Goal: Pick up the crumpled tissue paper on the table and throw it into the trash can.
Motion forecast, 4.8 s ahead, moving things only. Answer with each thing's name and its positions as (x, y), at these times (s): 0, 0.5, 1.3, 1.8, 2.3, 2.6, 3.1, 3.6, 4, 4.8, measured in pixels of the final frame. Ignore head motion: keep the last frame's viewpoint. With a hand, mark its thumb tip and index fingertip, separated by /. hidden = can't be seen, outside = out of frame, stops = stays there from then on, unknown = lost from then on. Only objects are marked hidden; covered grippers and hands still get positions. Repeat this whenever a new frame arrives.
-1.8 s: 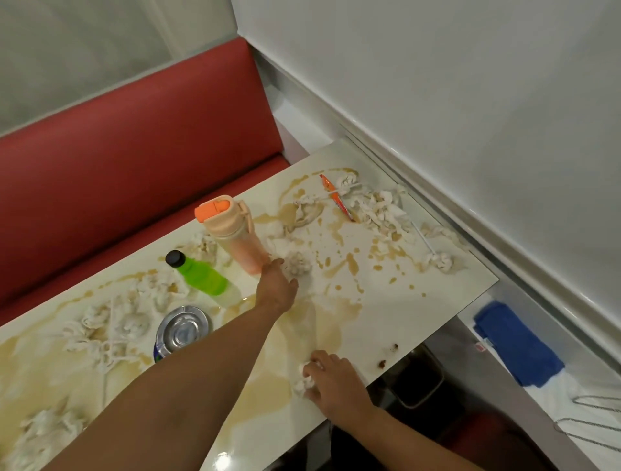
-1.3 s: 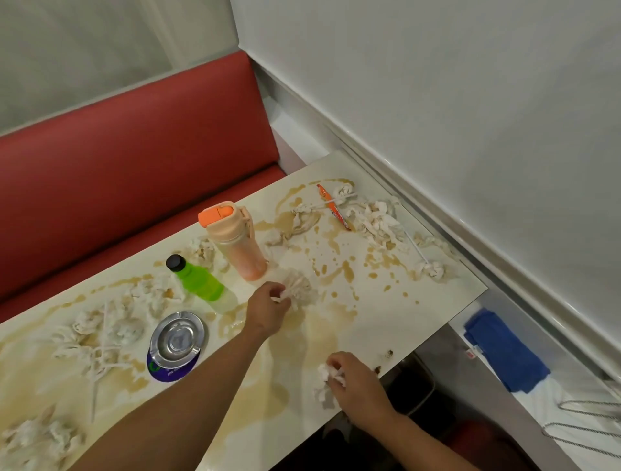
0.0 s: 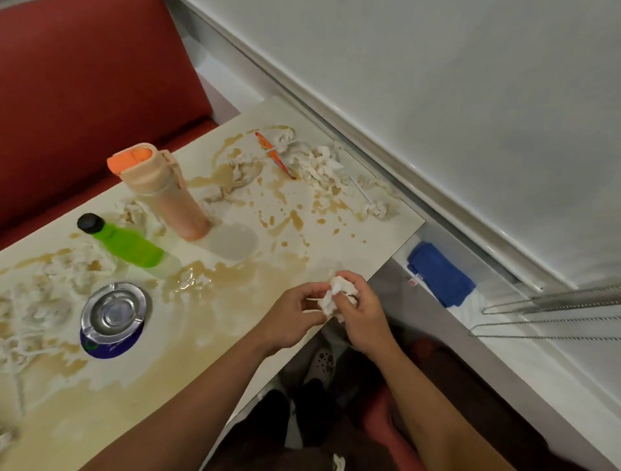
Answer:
crumpled white tissue: (342, 292) (397, 309) (361, 302) hidden hidden hidden hidden hidden hidden hidden
crumpled thin tissue: (330, 302) (391, 315) (357, 306) hidden hidden hidden hidden hidden hidden hidden
small tissue wad: (376, 209) (376, 209) (376, 209) (376, 209) (368, 209) (380, 211) (338, 215) (303, 228) (301, 230) (305, 224)
white bendy straw: (361, 190) (361, 190) (361, 190) (361, 190) (361, 190) (367, 189) (354, 198) (330, 217) (324, 215) hidden
large shredded tissue clump: (318, 167) (318, 167) (318, 167) (318, 167) (318, 167) (318, 167) (318, 167) (316, 168) (336, 177) (324, 209)
left hand: (324, 317)/(335, 289) (352, 303)/(358, 274) (349, 290)/(351, 270) (347, 248)/(348, 231) (363, 210)/(364, 194) (361, 206)/(369, 196) (346, 213)/(345, 202) (314, 225)/(315, 215) (311, 224)/(308, 217) (321, 221)/(314, 211)
right hand: (336, 293)/(334, 275) (395, 309)/(400, 296) (366, 305)/(367, 299) (390, 237)/(390, 233) (374, 211)/(379, 203) (379, 211)/(385, 198) (361, 206)/(359, 202) (335, 187)/(334, 175) (350, 188)/(355, 180) (334, 230)/(332, 221)

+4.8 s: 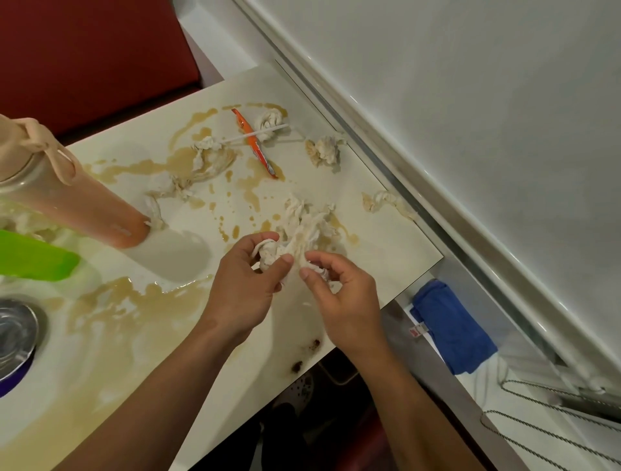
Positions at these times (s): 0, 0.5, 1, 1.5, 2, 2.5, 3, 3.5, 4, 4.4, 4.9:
small tissue wad: (268, 253) (256, 226) (234, 183) (261, 202) (352, 348) (340, 379) (335, 385) (369, 375) (364, 360) hidden hidden
white bendy straw: hidden hidden hidden (379, 174) (432, 314) (385, 353) (376, 356) (379, 353) hidden hidden hidden
large shredded tissue clump: (305, 227) (314, 228) (292, 217) (302, 227) stops
left hand: (289, 253)/(282, 235) (280, 234)/(277, 206) (261, 184)/(262, 170) (290, 204)/(294, 187) (369, 353)/(376, 340) (349, 385)/(356, 376) (343, 389)/(349, 379) (371, 373)/(377, 369) (374, 373)/(367, 339) (386, 406)/(384, 370) (330, 330)/(322, 297)
right hand: (306, 269)/(306, 254) (375, 250)/(372, 237) (444, 260)/(442, 253) (488, 297)/(482, 289) (513, 388)/(508, 380) (408, 379)/(404, 375) (376, 360)/(380, 356) (411, 401)/(411, 390) (416, 414)/(417, 403) (419, 394)/(418, 381) (411, 310)/(409, 290)

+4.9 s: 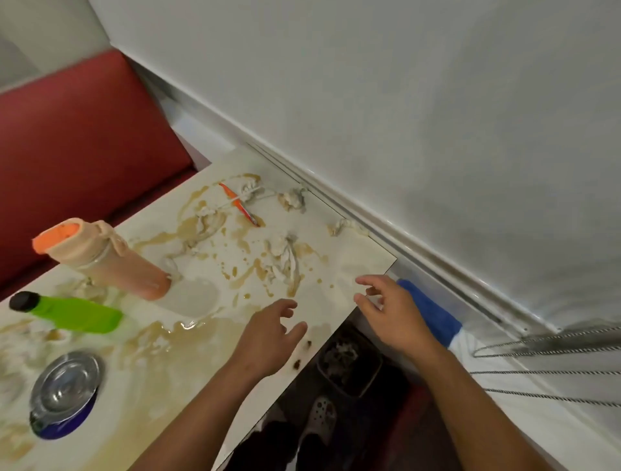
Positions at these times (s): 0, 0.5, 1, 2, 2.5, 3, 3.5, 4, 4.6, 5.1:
large shredded tissue clump: (282, 259) (282, 259) (282, 259) (277, 265) (250, 250) (245, 278) (236, 299) (247, 299) (335, 326) (360, 359)
twisted tissue scrap: (344, 226) (336, 226) (314, 241) (286, 247) (261, 245) hidden hidden hidden hidden hidden
left hand: (305, 320)/(298, 300) (281, 284)/(274, 271) (278, 248)/(280, 247) (237, 262)/(240, 259) (235, 245)/(244, 237) (226, 255)/(234, 253) (212, 295)/(226, 282) (240, 298)/(248, 283) (337, 331)/(346, 311) (356, 368)/(365, 352)
right hand: (357, 294)/(355, 281) (328, 243)/(328, 227) (314, 236)/(309, 237) (281, 248)/(277, 241) (249, 249)/(254, 236) (266, 254)/(261, 248) (270, 279)/(263, 275) (283, 282)/(284, 282) (380, 339)/(382, 344) (375, 365)/(378, 368)

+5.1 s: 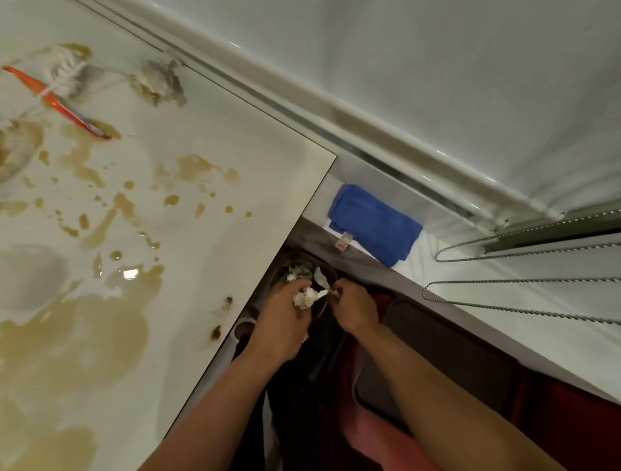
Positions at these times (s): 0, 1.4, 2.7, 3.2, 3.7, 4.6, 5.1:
stained tissue wad: (157, 82) (157, 82) (258, 151) (354, 262) (314, 280) hidden hidden
left hand: (303, 309)/(311, 286) (125, 159)/(117, 122) (179, 135)/(184, 123) (299, 279)/(299, 263) (304, 298)/(308, 288) (251, 275)/(253, 250) (52, 205)/(27, 179)
right hand: (327, 293)/(331, 295) (195, 140)/(195, 114) (245, 157)/(234, 111) (347, 271)/(347, 248) (323, 291)/(325, 269) (292, 243)/(282, 221) (87, 132)/(84, 108)

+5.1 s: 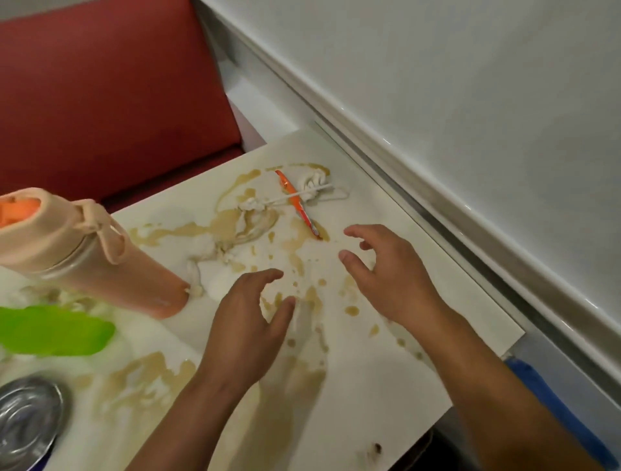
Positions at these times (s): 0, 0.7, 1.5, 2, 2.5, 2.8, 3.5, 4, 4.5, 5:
orange snack wrapper: (298, 204) (289, 214) (434, 315) outside outside hidden hidden hidden hidden hidden
soaked tissue with wrapped straw: (254, 219) (265, 217) (375, 318) outside outside outside hidden hidden hidden hidden
twisted white tissue ball: (313, 185) (313, 185) (313, 185) (313, 185) (313, 185) (313, 185) (313, 185) (313, 185) (325, 188) (326, 201)
clear bendy straw: (332, 198) (332, 198) (332, 198) (332, 198) (332, 198) (332, 198) (332, 198) (332, 198) (368, 194) (338, 247)
left hand: (292, 296)/(282, 268) (253, 242)/(265, 221) (364, 324)/(374, 314) outside outside outside (459, 425)/(461, 399) (330, 218)/(324, 194) (321, 197)/(324, 170) (322, 204)/(321, 198)
right hand: (343, 251)/(343, 231) (323, 229)/(313, 230) (489, 355)/(486, 351) outside outside outside (498, 395)/(490, 378) (358, 232)/(353, 222) (350, 226)/(336, 213) (369, 250)/(365, 258)

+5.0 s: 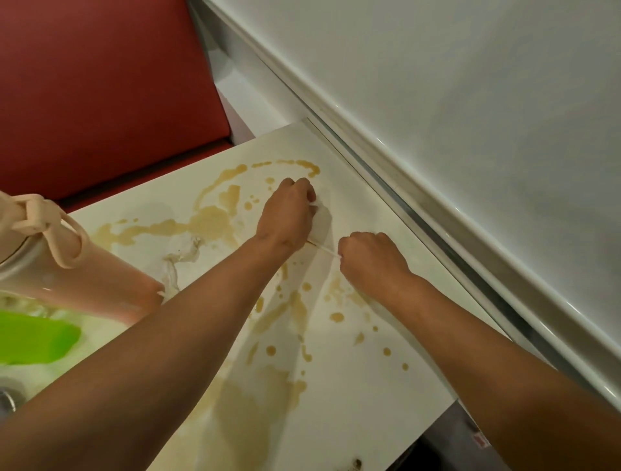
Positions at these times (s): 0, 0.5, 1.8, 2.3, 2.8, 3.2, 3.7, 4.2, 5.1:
twisted white tissue ball: (314, 201) (355, 274) outside hidden hidden hidden hidden hidden hidden
clear bendy straw: (325, 250) (433, 324) hidden hidden hidden hidden hidden hidden hidden
thin wet tissue strip: (175, 261) (175, 261) (175, 261) (175, 261) (175, 261) (175, 261) (175, 261) (185, 283) (452, 468)
left hand: (310, 204)/(309, 197) (368, 280)/(360, 250) outside outside outside outside outside/(89, 443) outside/(85, 445) outside/(361, 412)
right hand: (357, 254)/(353, 263) (446, 345)/(449, 351) outside outside outside (303, 439)/(292, 419) (163, 310)/(166, 253) (182, 296)/(185, 289) (455, 464)/(447, 443)

